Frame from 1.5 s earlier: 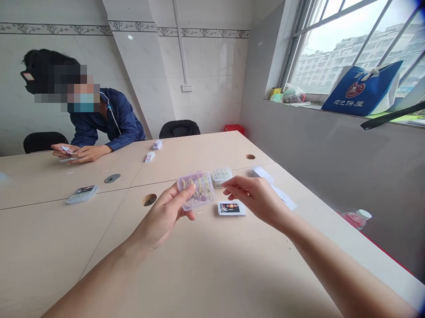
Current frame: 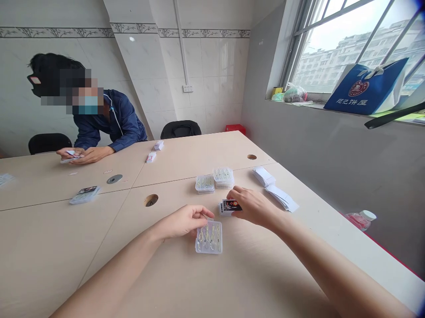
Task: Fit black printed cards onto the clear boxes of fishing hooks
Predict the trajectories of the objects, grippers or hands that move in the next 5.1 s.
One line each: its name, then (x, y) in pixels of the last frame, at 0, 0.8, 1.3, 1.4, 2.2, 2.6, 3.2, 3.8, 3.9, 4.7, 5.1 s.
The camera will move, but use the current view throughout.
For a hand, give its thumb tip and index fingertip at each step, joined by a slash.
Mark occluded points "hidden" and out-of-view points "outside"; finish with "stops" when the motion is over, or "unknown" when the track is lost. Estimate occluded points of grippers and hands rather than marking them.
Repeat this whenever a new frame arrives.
clear plastic box of fishing hooks: (209, 238) (208, 249) stops
black printed card: (232, 205) (227, 206) (218, 194) (216, 194) (217, 186) (216, 187) (212, 200) (213, 202) (213, 203) (210, 195) (208, 195)
left hand: (212, 221)/(215, 220) (211, 233)/(212, 230) (214, 202)/(215, 217) (212, 198)/(213, 214) (206, 199)/(204, 206) (207, 199)/(204, 207) (208, 204)/(208, 209) (208, 209)/(209, 212) stops
right hand: (236, 212)/(230, 202) (236, 207)/(241, 218) (229, 198)/(220, 197) (228, 198)/(217, 196) (233, 179)/(227, 172) (228, 190)/(224, 191) (216, 202)/(216, 208) (222, 204)/(219, 212) (223, 205)/(219, 212) (223, 206)/(218, 209) (222, 205)/(218, 208)

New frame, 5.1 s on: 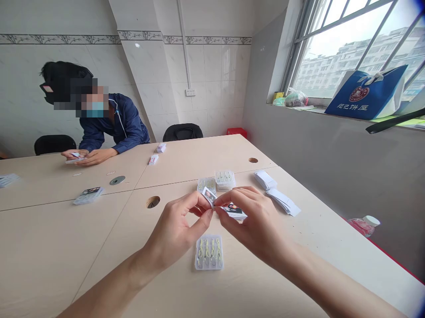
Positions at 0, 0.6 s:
left hand: (212, 210)/(211, 217) (211, 204)/(211, 208)

